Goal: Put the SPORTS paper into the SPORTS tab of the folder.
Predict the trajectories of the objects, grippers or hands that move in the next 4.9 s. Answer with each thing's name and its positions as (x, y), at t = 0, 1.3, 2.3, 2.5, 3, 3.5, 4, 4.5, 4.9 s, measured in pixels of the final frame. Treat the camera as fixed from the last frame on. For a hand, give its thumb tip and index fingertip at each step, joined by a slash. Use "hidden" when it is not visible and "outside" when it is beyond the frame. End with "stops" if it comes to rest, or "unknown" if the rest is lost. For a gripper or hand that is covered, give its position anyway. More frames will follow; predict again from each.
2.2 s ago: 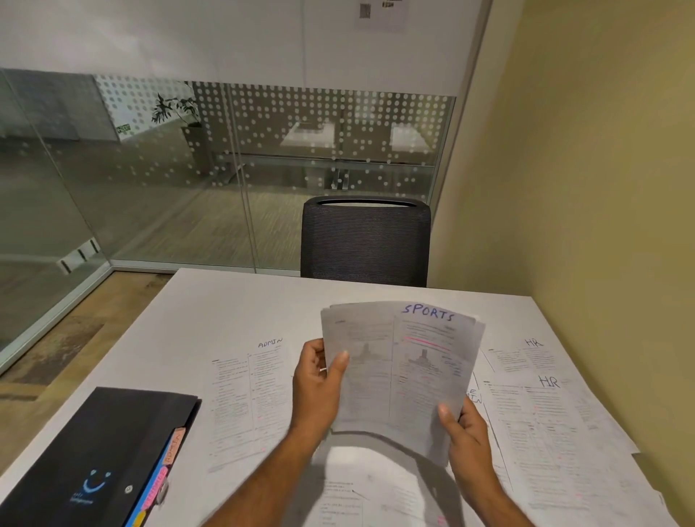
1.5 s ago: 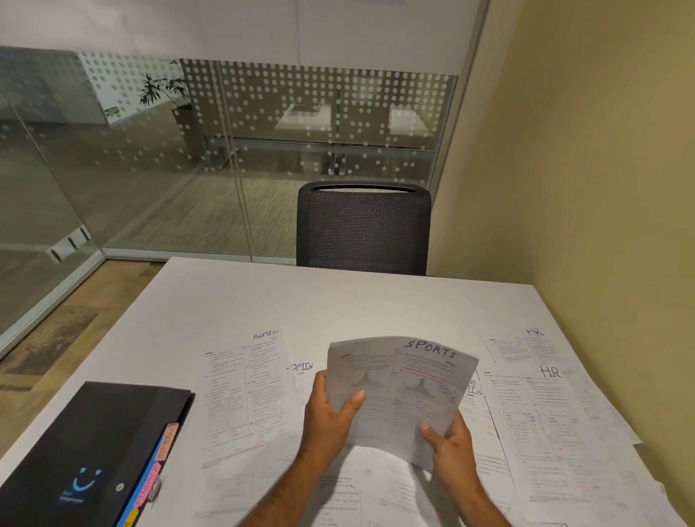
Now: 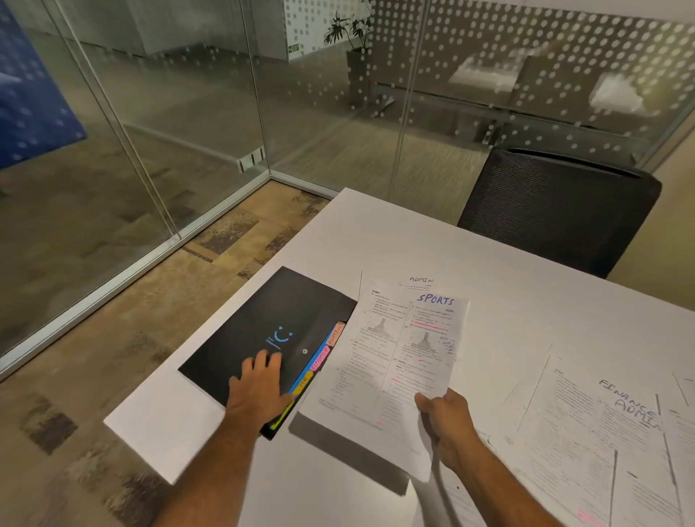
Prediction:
papers labeled SPORTS: (389, 375) (385, 372) (336, 353) (326, 348) (309, 356) (306, 345) hidden hidden hidden
black folder with colored tabs: (269, 346) (269, 338) (269, 329) (272, 330) (288, 334) (288, 340) (282, 347) (263, 345) (268, 325)
left hand: (297, 396)/(280, 355) (289, 391)/(280, 340) (266, 376)/(280, 340) (273, 370)/(282, 338) (283, 362)/(286, 332) (282, 361)/(284, 334) (289, 389)/(286, 359) (338, 360)/(316, 336) (442, 383)/(412, 362)
right hand: (417, 406)/(415, 385) (419, 398)/(417, 377) (361, 372)/(356, 361) (345, 359)/(343, 352) (297, 363)/(309, 351) (281, 361)/(292, 353) (307, 372)/(323, 362) (372, 366)/(388, 355) (489, 390)/(503, 378)

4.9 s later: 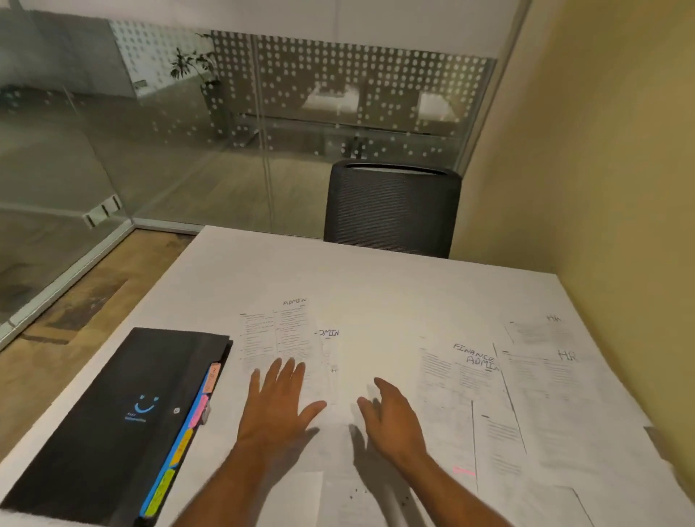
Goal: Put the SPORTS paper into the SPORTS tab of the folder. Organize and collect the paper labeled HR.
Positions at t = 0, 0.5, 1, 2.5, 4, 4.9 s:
papers labeled HR: (552, 411) (552, 411) (552, 411) (518, 410) (434, 380) (443, 382)
sheet labeled HR: (540, 330) (540, 330) (540, 330) (540, 330) (540, 330) (556, 362)
left hand: (321, 400)/(295, 388) (426, 438)/(393, 412) (462, 480)/(445, 421) (508, 416)/(477, 401) (419, 371)/(418, 368) (426, 369)/(425, 365)
right hand: (360, 393)/(376, 376) (489, 444)/(518, 416) (522, 486)/(559, 454) (554, 444)/(601, 442) (530, 445)/(536, 412) (569, 415)/(604, 420)

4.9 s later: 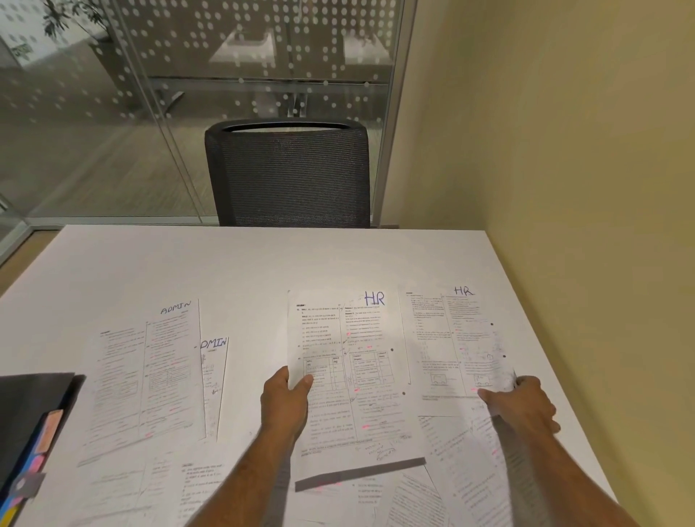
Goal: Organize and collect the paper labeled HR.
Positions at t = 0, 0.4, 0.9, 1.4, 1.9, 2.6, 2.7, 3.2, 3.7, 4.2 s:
papers labeled HR: (350, 375) (343, 380) (330, 431) (324, 411) (301, 412) (307, 411) (306, 410) (296, 400) (299, 384) (311, 380)
sheet labeled HR: (453, 342) (458, 324) (341, 373) (308, 408) (286, 419) (292, 417) (292, 415) (282, 403) (286, 380) (292, 386)
sheet labeled HR: hidden hidden hidden hidden hidden (414, 400) (414, 400) (393, 402) (392, 397) (395, 370)
sheet labeled ADMIN: (472, 462) (472, 462) (472, 462) (472, 462) (490, 458) (544, 468) (530, 457) stops
left hand: (308, 376)/(308, 371) (298, 380)/(299, 374) (297, 377)/(299, 375) (282, 390)/(277, 373) (260, 401)/(253, 387) (265, 398)/(260, 385) (265, 397)/(261, 385) (262, 392)/(261, 379) (270, 385)/(272, 369) (276, 390)/(277, 376)
right hand: (476, 392)/(513, 390) (491, 373)/(496, 370) (398, 403)/(398, 386) (402, 419)/(418, 395) (474, 448)/(509, 415) (421, 447)/(452, 403) (424, 440)/(462, 399) (407, 404)/(418, 408) (391, 404)/(405, 376) (421, 338)/(410, 340)

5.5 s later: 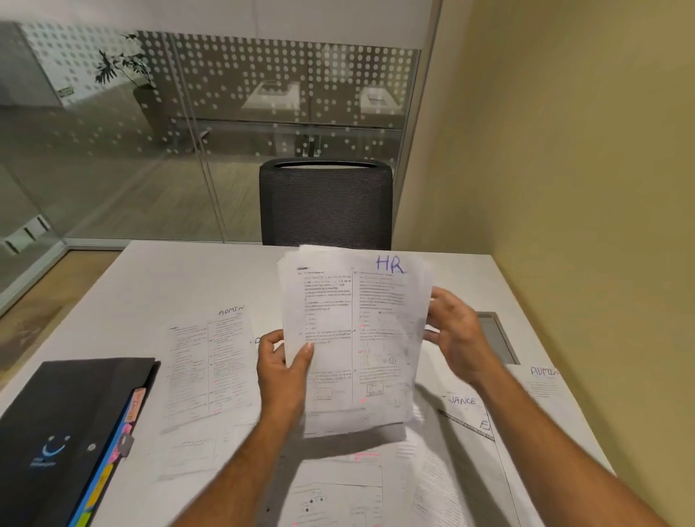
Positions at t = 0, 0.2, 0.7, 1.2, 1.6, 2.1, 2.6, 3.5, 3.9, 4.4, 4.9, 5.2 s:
papers labeled HR: (354, 339) (354, 330) (350, 361) (320, 393) (316, 398) (319, 402) (288, 403) (248, 407) (309, 409) (378, 393) (389, 377) (413, 361)
HR sheet with dot diagrams: (331, 500) (331, 500) (331, 500) (331, 500) (331, 500) (331, 500) (331, 500) (331, 500) (331, 500) (331, 500) (331, 500) (330, 485)
sheet labeled ADMIN: (548, 418) (548, 418) (548, 418) (548, 418) (548, 418) (548, 418) (566, 452) (526, 440) stops
FINANCE sheet with dark banner: (456, 467) (456, 467) (456, 467) (452, 484) (413, 488) (424, 494) (466, 494) (386, 466) stops
sheet labeled ADMIN: (387, 367) (387, 367) (387, 367) (387, 367) (387, 367) (387, 367) (387, 367) (394, 397) (392, 370) stops
FINANCE sheet with horseshoe diagrams: hidden hidden hidden hidden hidden hidden (367, 337) (395, 330) stops
left hand: (309, 347)/(291, 334) (307, 346)/(293, 333) (317, 378)/(306, 357) (283, 389)/(277, 372) (280, 397)/(270, 380) (282, 398)/(272, 382) (250, 401)/(241, 385) (214, 405)/(206, 391) (273, 406)/(271, 385) (243, 439)/(228, 399) (262, 460)/(254, 400) (276, 483)/(278, 422)
right hand: (428, 295)/(414, 294) (401, 334)/(401, 318) (383, 389)/(388, 365) (435, 453)/(462, 451) (390, 453)/(415, 422) (413, 469)/(439, 433) (413, 462)/(442, 429) (365, 463)/(393, 423) (349, 414)/(349, 398) (408, 401)/(405, 392) (413, 388)/(416, 378) (434, 380)/(437, 373)

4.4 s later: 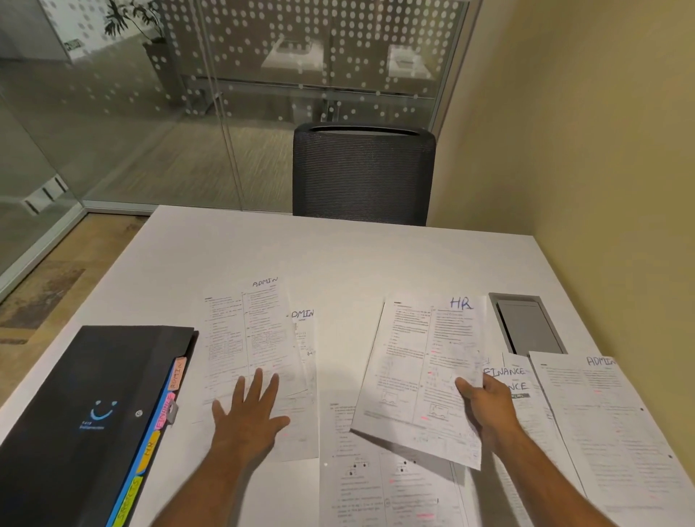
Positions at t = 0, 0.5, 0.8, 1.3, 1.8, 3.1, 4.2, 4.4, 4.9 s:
papers labeled HR: (426, 375) (438, 359) (465, 345) (468, 363) (456, 368) (456, 369) (354, 315) (338, 344) (297, 346)
HR sheet with dot diagrams: (386, 478) (386, 478) (374, 463) (335, 447) (376, 467) (374, 456) hidden hidden hidden
left hand: (288, 413)/(271, 372) (313, 435)/(301, 376) (327, 459)/(324, 398) (321, 466)/(318, 398) (344, 448)/(328, 384) (329, 421)/(308, 400) (307, 319)/(295, 300) (302, 335)/(281, 310) (251, 327)/(245, 317)
right hand: (458, 385)/(454, 375) (465, 372)/(467, 362) (488, 365)/(491, 358) (497, 383)/(498, 377) (484, 388)/(484, 378) (480, 390)/(475, 384) (387, 346)/(393, 324) (378, 355)/(383, 332) (379, 395)/(405, 379)

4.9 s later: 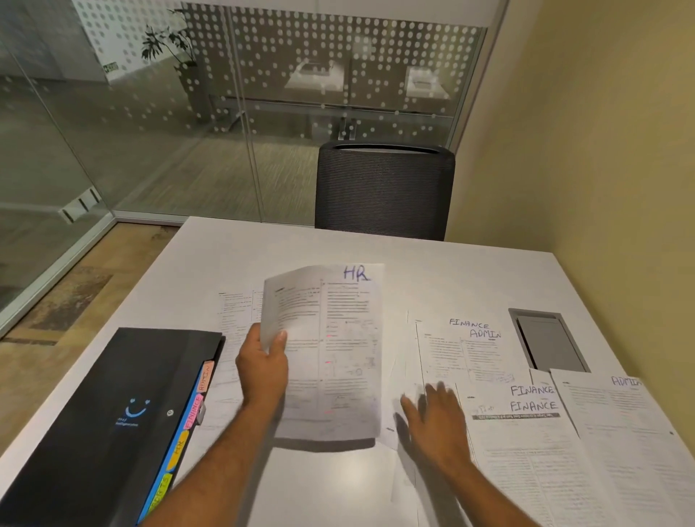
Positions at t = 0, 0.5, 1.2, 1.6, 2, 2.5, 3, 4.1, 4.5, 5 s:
papers labeled HR: (324, 353) (300, 366) (302, 369) (298, 369) (296, 372) (298, 369) (302, 368) (285, 364) stops
sheet labeled ADMIN: (462, 369) (401, 377) (433, 380) (410, 380) (432, 371) (491, 312) (539, 380) (548, 414) stops
FINANCE sheet with horseshoe diagrams: (467, 323) (434, 329) hidden hidden hidden (423, 384) (423, 384) (366, 384) (361, 397) (368, 395)
left hand: (281, 334)/(275, 323) (264, 348)/(253, 338) (267, 348)/(256, 339) (263, 349)/(252, 341) (261, 352)/(251, 344) (263, 349)/(252, 341) (268, 348)/(258, 339) (250, 346)/(240, 341) stops
right hand: (402, 405)/(426, 391) (377, 449)/(391, 408) (369, 474)/(382, 442) (378, 463)/(412, 408) (433, 422)/(441, 407) (510, 360)/(512, 351) (518, 434)/(528, 418) (402, 447)/(436, 440) (369, 458)/(433, 400) (384, 440)/(435, 400)

